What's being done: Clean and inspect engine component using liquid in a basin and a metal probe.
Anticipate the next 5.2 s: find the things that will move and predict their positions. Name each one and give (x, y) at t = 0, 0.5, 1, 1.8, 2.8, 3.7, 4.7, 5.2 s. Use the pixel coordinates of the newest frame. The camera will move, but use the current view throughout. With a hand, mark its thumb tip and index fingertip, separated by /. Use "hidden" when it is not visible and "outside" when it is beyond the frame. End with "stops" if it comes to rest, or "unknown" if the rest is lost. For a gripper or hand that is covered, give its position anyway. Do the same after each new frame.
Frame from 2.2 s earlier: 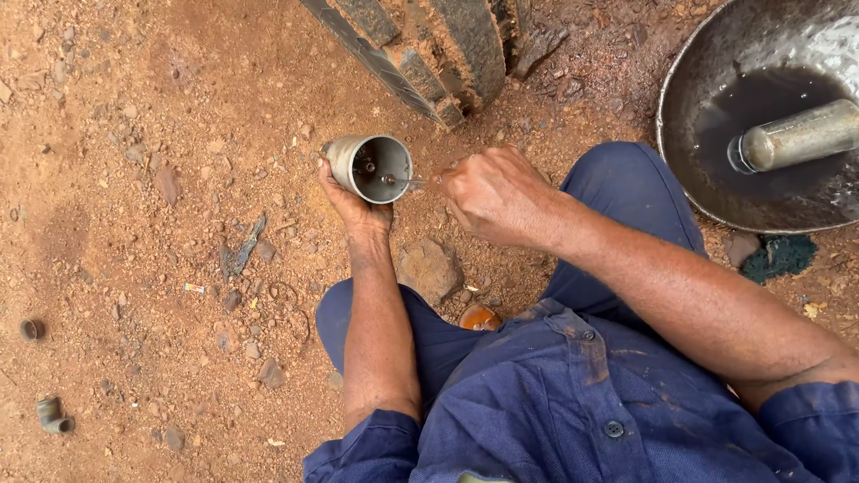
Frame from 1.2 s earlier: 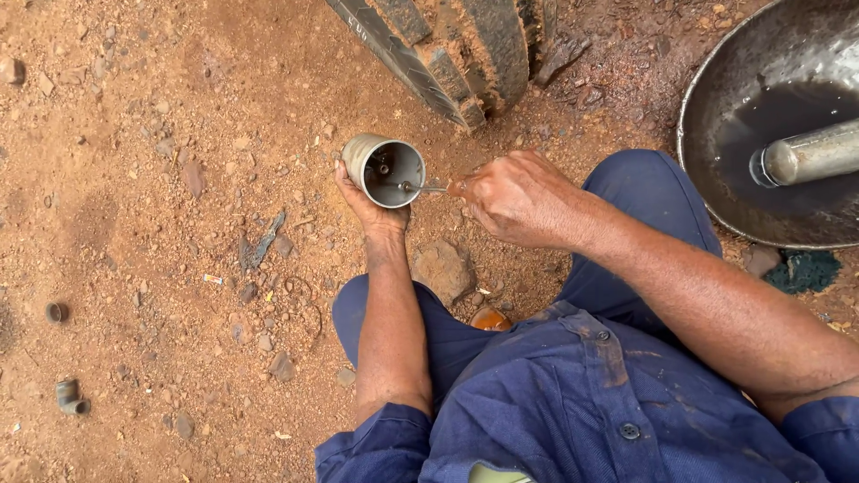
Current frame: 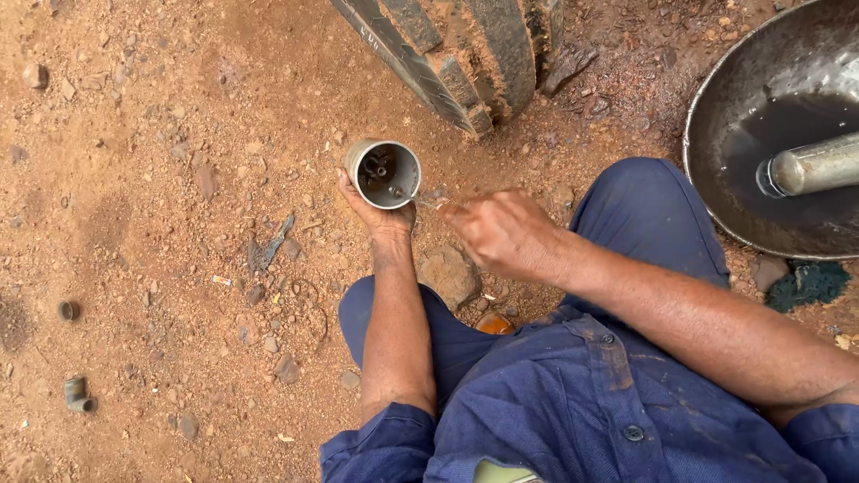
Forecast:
open metal filter housing cup: (383, 172) (381, 172) (387, 173) (395, 175) (407, 170) (408, 174) (426, 195) (429, 192)
thin metal probe rod: (416, 199) (415, 201) (410, 204) (441, 178) (450, 164) (449, 179) (456, 194) (451, 202)
left hand: (339, 178)/(372, 155) (337, 182)/(365, 155) (337, 180)/(366, 158) (349, 178)/(373, 157) (362, 175)/(384, 157) (364, 172)/(385, 156) (382, 187)/(403, 173) (385, 185)/(403, 175)
right hand: (467, 220)/(445, 205) (465, 217)/(448, 203) (464, 236)/(440, 210) (482, 204)/(465, 184) (501, 191)/(475, 175) (500, 191)/(484, 181) (503, 205)/(483, 194) (494, 213)/(478, 202)

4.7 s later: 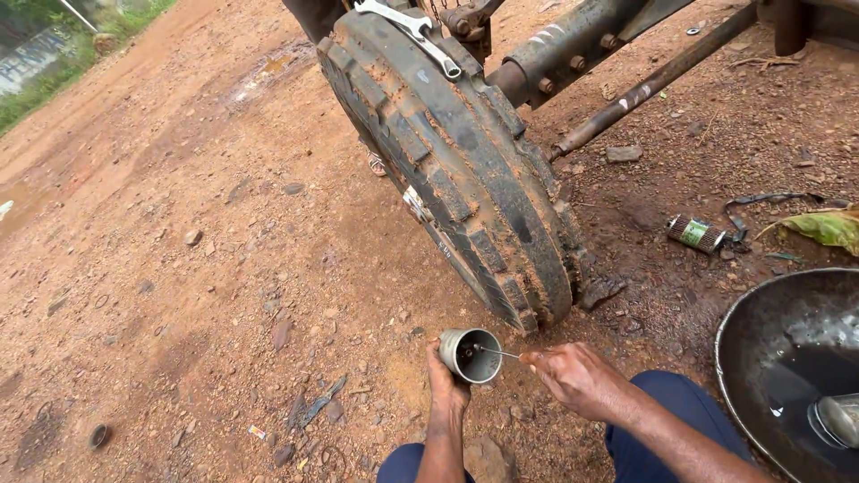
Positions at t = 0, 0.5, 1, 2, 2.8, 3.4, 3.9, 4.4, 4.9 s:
open metal filter housing cup: (470, 354) (473, 353) (470, 346) (462, 344) (451, 341) (456, 332) (460, 332) (461, 331) (471, 343)
thin metal probe rod: (499, 353) (494, 359) (492, 365) (503, 354) (498, 356) (500, 338) (498, 334) (504, 340) (507, 354)
left hand: (435, 340)/(454, 332) (436, 339)/(453, 334) (432, 339)/(443, 335) (426, 338)/(432, 334) (417, 330)/(426, 321) (420, 323)/(436, 313) (424, 324)/(442, 315) (424, 325)/(439, 318) (439, 324)/(453, 329)
right hand: (538, 368)/(522, 356) (531, 374)/(517, 364) (529, 377)/(519, 370) (543, 378)/(530, 369) (537, 372)/(525, 358) (543, 363)/(524, 343) (544, 356)/(521, 340) (547, 363)/(522, 342) (563, 372)/(529, 355)

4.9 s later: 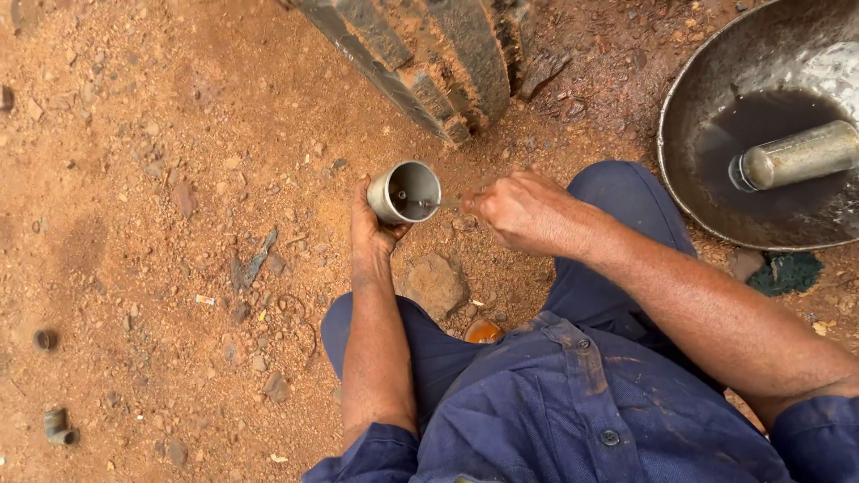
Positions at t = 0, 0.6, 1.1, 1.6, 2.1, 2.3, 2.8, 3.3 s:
open metal filter housing cup: (404, 192) (412, 190) (424, 200) (419, 197) (384, 190) (353, 187) (379, 175) (419, 160)
thin metal probe rod: (442, 204) (453, 197) (458, 219) (455, 219) (503, 202) (600, 155) (773, 136) (736, 152)
left hand: (361, 179)/(381, 181) (367, 171)/(387, 173) (379, 181)/(397, 183) (375, 182)/(390, 181) (339, 194)/(355, 183) (315, 199)/(333, 171) (338, 169)/(362, 148) (361, 155)/(390, 141)
right hand: (506, 211)/(466, 199) (494, 216)/(477, 200) (498, 214)/(486, 215) (493, 220)/(493, 219) (590, 208)/(568, 193) (679, 179)/(657, 160) (762, 180)/(763, 163) (713, 199)/(734, 172)

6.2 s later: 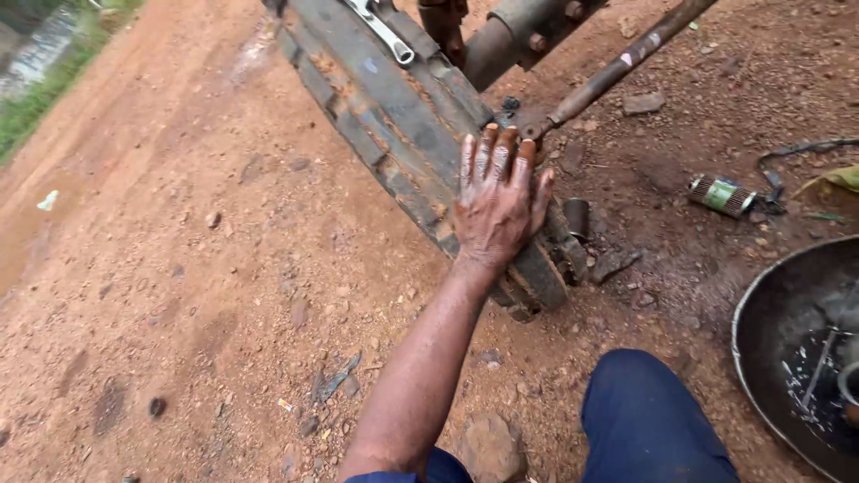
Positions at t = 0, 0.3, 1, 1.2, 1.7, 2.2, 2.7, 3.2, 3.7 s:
left hand: (560, 176)/(537, 142) (556, 163)/(534, 124) (516, 170)/(516, 138) (513, 173)/(510, 138) (511, 175)/(510, 144) (502, 171)/(498, 142) (502, 172)/(497, 143) (497, 167)/(492, 137) (503, 159)/(500, 126)

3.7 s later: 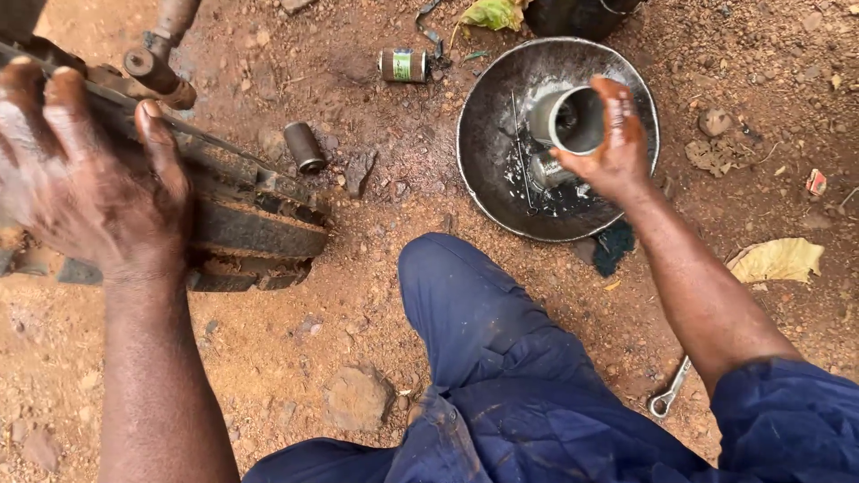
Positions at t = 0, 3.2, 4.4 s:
left hand: (131, 141)/(79, 102) (199, 138)/(146, 119) (123, 177)/(69, 143)

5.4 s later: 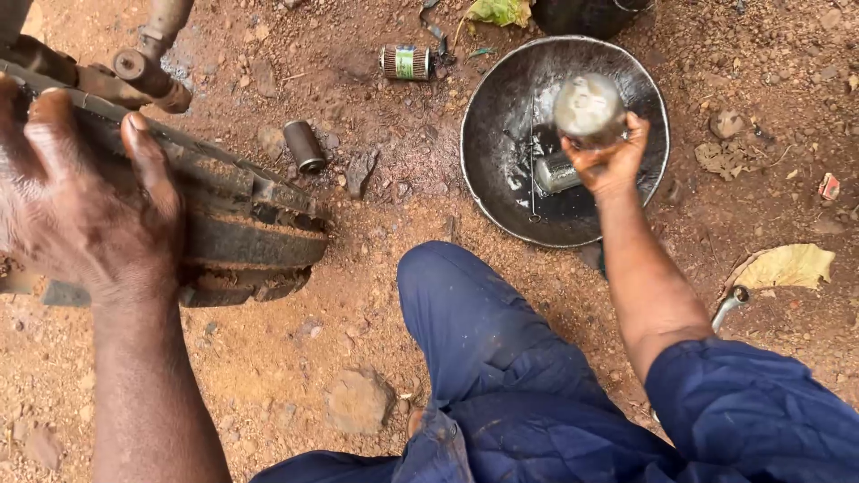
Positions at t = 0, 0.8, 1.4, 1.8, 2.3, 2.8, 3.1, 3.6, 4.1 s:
open metal filter housing cup: (589, 111) (567, 117) (568, 132) (576, 141) (580, 99) (575, 87) (602, 78) (641, 80) (647, 80)
left hand: (120, 171)/(69, 133) (124, 168)/(77, 134) (116, 161)/(58, 123) (121, 158)/(67, 125) (129, 153)/(89, 131) (138, 118)/(91, 92) (140, 131)/(89, 108) (151, 144)/(97, 124) (153, 134)/(107, 112)
right hand: (632, 110)/(601, 105) (559, 146)/(594, 72) (559, 161)/(591, 98) (614, 130)/(608, 123) (630, 105)/(597, 99) (608, 93)/(560, 87) (630, 90)/(577, 86) (701, 64)/(629, 57) (690, 81)/(638, 69)

